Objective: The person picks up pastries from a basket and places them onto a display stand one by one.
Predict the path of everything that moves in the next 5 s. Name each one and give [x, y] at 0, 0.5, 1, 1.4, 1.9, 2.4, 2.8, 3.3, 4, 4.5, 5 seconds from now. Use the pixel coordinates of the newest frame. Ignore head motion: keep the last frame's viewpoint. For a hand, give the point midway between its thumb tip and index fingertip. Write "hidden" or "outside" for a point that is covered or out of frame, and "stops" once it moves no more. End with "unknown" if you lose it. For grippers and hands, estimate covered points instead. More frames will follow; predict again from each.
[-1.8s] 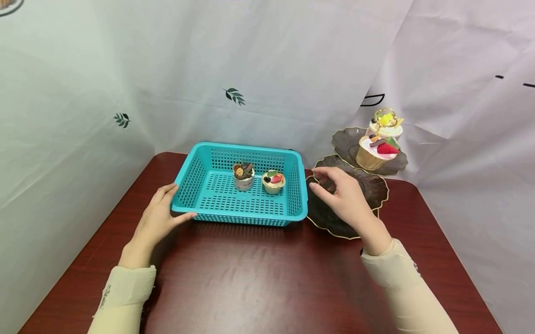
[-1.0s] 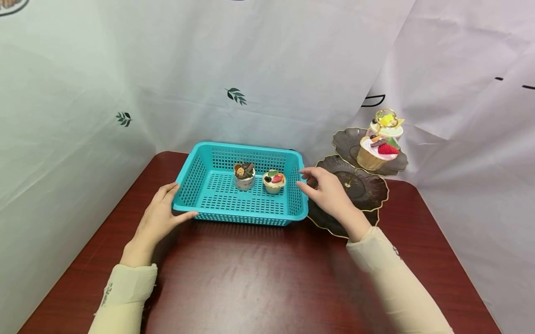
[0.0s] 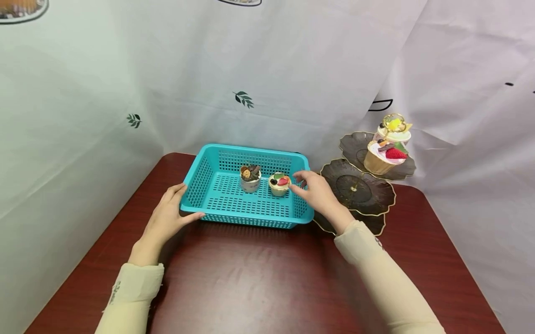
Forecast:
right hand: [287, 181] [285, 181] [283, 180] [283, 181] [282, 180] [278, 185] [277, 186] stops

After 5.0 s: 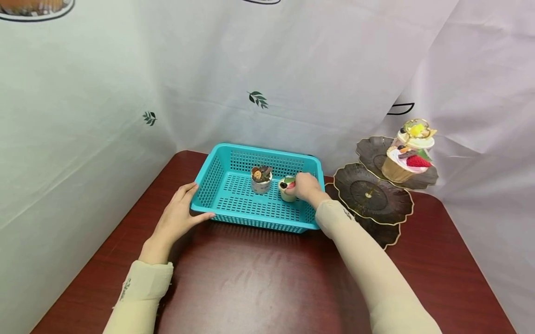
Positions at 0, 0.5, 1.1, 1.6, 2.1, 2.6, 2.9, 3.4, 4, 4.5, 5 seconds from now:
cream cupcake with strawberry and green leaf: [288, 189] [287, 188] [288, 187] [289, 188] [295, 191] [308, 192] [316, 192] [331, 194] [351, 199] [371, 203] [390, 204]
right hand: [286, 191] [285, 190] [286, 189] [288, 189] [293, 194] [308, 192] [315, 191] [332, 193] [355, 200] [376, 204] [394, 207]

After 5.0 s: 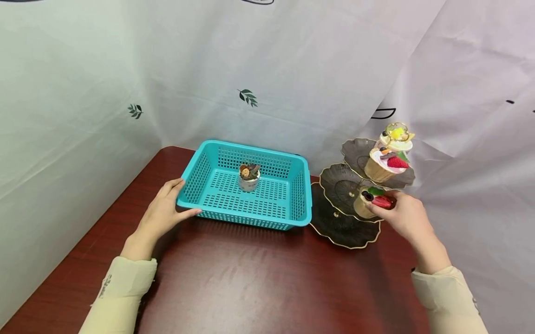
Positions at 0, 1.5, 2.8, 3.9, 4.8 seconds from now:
cream cupcake with strawberry and green leaf: [371, 202] [372, 192] stops
right hand: [375, 205] [379, 189] [376, 192] [381, 195] [374, 199]

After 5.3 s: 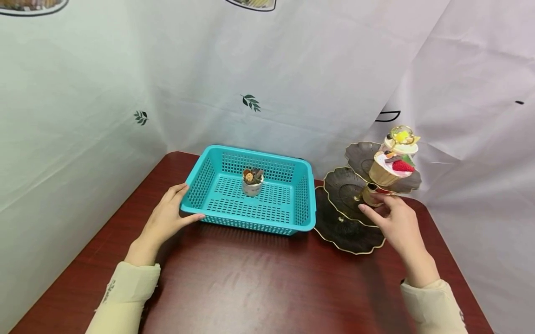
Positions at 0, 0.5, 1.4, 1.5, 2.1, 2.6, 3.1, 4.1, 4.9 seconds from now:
right hand: [364, 204] [342, 202] [323, 209] [322, 210] [310, 208] [293, 204] [283, 199] [278, 189] [267, 180]

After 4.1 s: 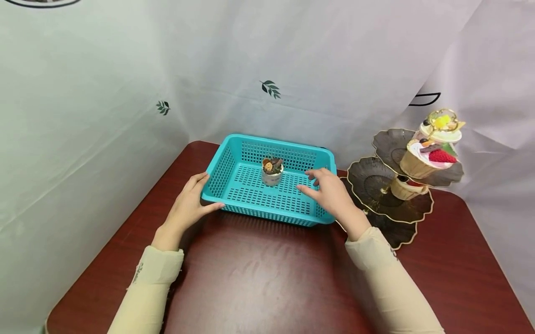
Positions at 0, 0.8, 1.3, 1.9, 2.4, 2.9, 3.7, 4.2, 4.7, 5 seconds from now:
right hand: [298, 181] [286, 172] [281, 168] [278, 167] [275, 167] [269, 173] [269, 173] [271, 170] [272, 166] [271, 164]

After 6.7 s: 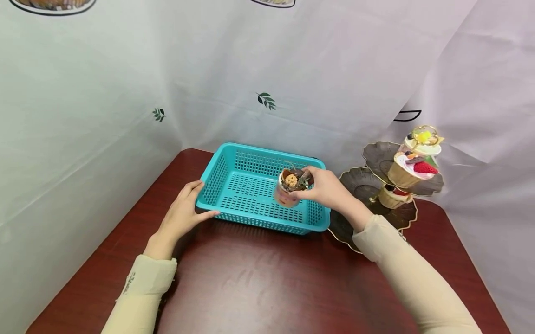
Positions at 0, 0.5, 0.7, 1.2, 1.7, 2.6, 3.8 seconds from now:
chocolate cupcake with cookie topping: [292, 186] [308, 190] [317, 191] [341, 194] [362, 200] [379, 203] [376, 197]
right hand: [292, 186] [310, 190] [320, 191] [345, 197] [368, 206] [384, 210] [381, 201]

